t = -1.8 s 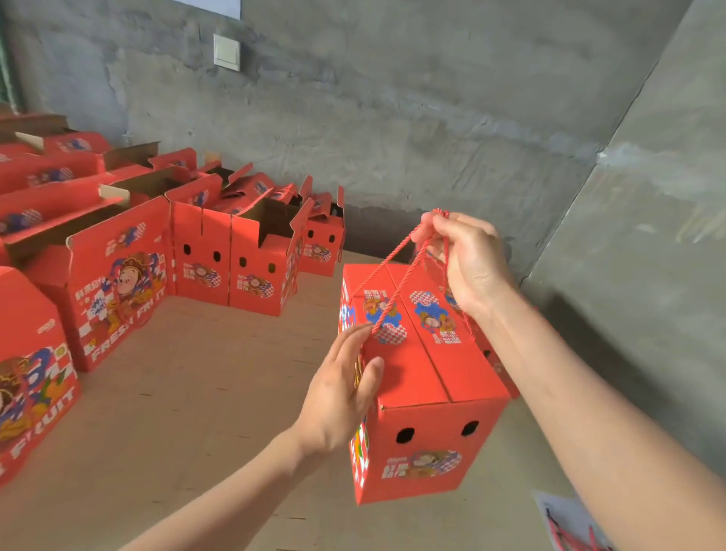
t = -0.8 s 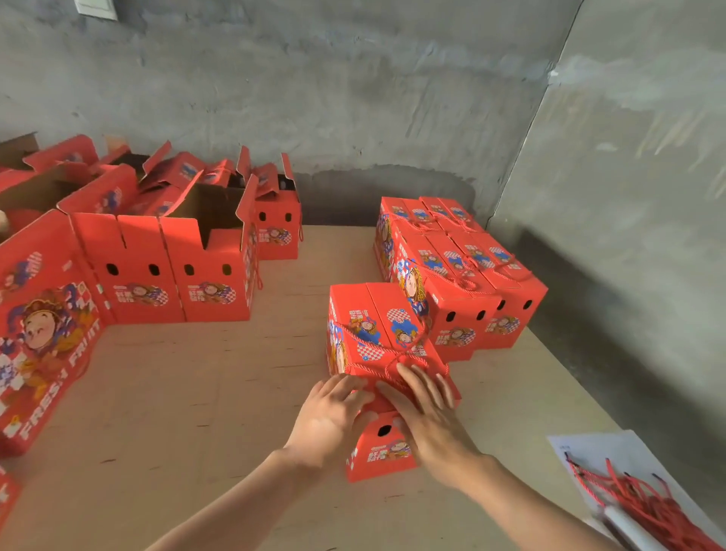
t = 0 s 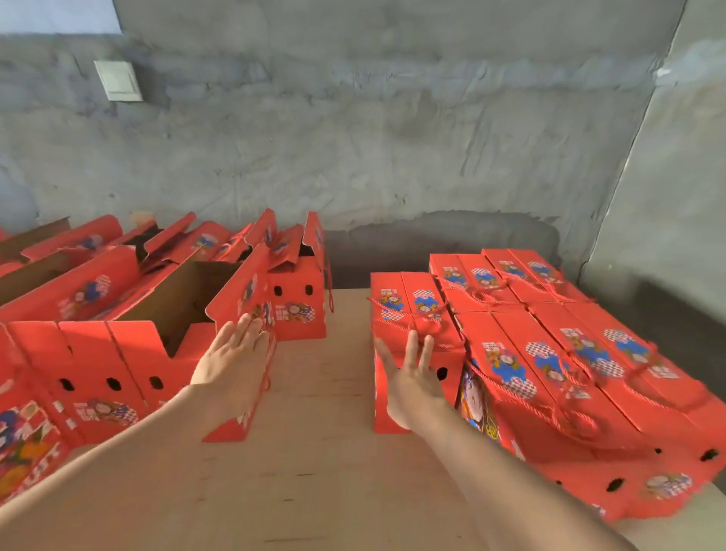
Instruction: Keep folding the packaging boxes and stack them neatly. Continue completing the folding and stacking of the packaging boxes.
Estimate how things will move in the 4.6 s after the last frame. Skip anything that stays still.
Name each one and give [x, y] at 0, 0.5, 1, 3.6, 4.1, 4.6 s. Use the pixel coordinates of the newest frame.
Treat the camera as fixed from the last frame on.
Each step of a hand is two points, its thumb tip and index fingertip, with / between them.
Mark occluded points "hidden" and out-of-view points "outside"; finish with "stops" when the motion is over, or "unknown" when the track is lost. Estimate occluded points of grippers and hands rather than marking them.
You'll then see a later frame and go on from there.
red fruit gift box with rope handles: [414, 341] [411, 309] [408, 317] stops
red fruit gift box with rope handles: [198, 350] [198, 350] [198, 350] hidden hidden outside
left hand: [252, 358]/[267, 314] [244, 354]/[256, 318] outside/[15, 406] unknown
right hand: [405, 383]/[382, 330] [403, 340]/[382, 294] [209, 438]/[188, 393] unknown

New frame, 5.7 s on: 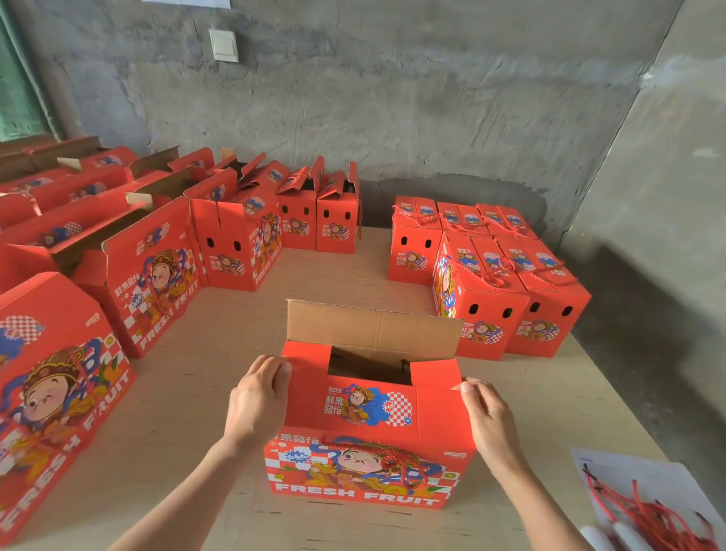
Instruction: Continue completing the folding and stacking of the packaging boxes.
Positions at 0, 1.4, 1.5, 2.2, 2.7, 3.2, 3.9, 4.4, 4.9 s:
red fruit gift box with rope handles: [369, 423] [368, 428] [369, 429] [365, 425] [365, 423] [364, 424] [394, 416] [392, 423] [408, 437]
left hand: [280, 360]/[286, 368] [288, 373]/[259, 310] [318, 380]/[299, 321] [344, 378]/[333, 335] [338, 366]/[347, 333] [338, 366]/[347, 335] [374, 373]/[380, 343] [339, 366]/[329, 412] [375, 287]/[384, 297]
right hand: [465, 385]/[451, 388] [449, 395]/[445, 364] [448, 396]/[444, 365] [441, 380]/[430, 356] [442, 384]/[429, 359] [430, 391]/[410, 373] [435, 410]/[429, 381] [457, 417]/[422, 440] [386, 318]/[375, 323]

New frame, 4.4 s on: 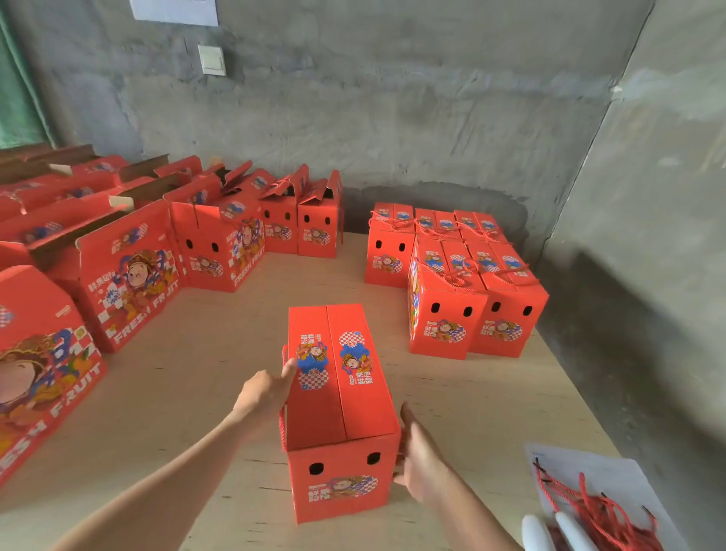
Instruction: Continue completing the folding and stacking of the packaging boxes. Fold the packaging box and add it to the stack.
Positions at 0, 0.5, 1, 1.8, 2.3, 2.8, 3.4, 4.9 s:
red fruit gift box with rope handles: [338, 409] [344, 414] [347, 403] [360, 366] [359, 365] [375, 335] [393, 288] [395, 286]
left hand: [291, 356]/[278, 398] [312, 276]/[321, 285] [292, 358]/[296, 348] [312, 353]/[308, 323] [305, 378]/[310, 369] [304, 369]/[324, 341] [354, 299]/[371, 272] [252, 221]/[252, 216]
right hand: [399, 404]/[366, 426] [323, 305]/[312, 309] [322, 255]/[317, 269] [341, 264]/[336, 272] [328, 376]/[342, 354] [333, 375]/[337, 331] [370, 312]/[373, 285] [305, 253]/[310, 239]

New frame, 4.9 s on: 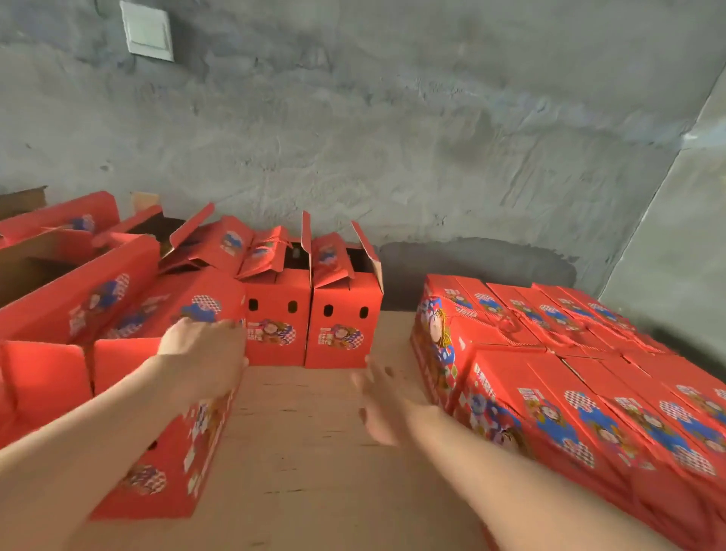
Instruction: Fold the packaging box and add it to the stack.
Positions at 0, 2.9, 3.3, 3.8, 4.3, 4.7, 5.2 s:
red fruit gift box with rope handles: [344, 309] hidden hidden outside hidden hidden hidden

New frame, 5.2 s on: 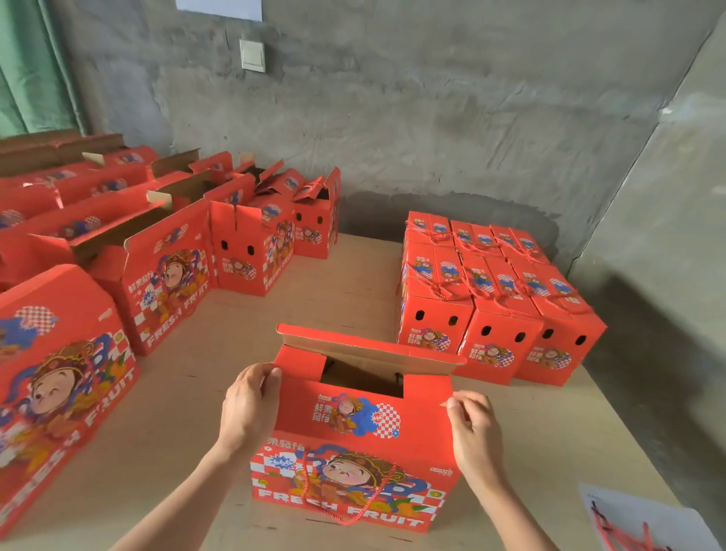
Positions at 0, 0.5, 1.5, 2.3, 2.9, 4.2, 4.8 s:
red fruit gift box with rope handles: [355, 435] [356, 433] [353, 438] [352, 438] [354, 438] [370, 422] [372, 445]
left hand: [270, 369]/[277, 370] [274, 375]/[267, 346] [335, 387]/[330, 340] [327, 379]/[333, 342] [328, 368]/[336, 337] [296, 402]/[309, 455] [369, 306]/[361, 333]
right hand: [453, 401]/[444, 403] [444, 407]/[460, 361] [430, 394]/[423, 368] [428, 396]/[417, 370] [410, 403]/[390, 383] [426, 414]/[400, 436] [366, 347]/[343, 344]

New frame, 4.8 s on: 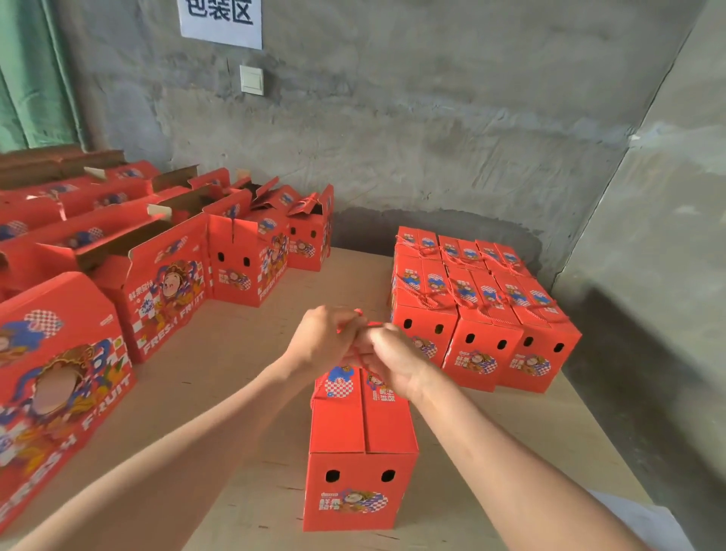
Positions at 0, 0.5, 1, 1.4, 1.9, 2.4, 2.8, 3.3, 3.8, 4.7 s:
red fruit gift box with rope handles: [360, 437] [380, 401] [377, 411] [384, 401] [462, 292] [525, 237] [527, 258] [518, 244] [513, 237] [511, 234]
left hand: [358, 310]/[351, 335] [337, 366]/[331, 338] [351, 387]/[340, 341] [392, 417]/[391, 372] [474, 310]/[472, 249] [521, 259]/[522, 211] [524, 238]/[528, 215] [502, 319]/[521, 303] [497, 318]/[512, 303] [467, 320]/[465, 300]
right hand: [355, 348]/[334, 344] [364, 251]/[361, 253] [367, 332]/[362, 329] [389, 280]/[383, 279] [503, 120]/[495, 125] [558, 151]/[552, 162] [539, 241]/[558, 223] [535, 259]/[524, 229] [511, 266]/[499, 248] [480, 320]/[479, 298]

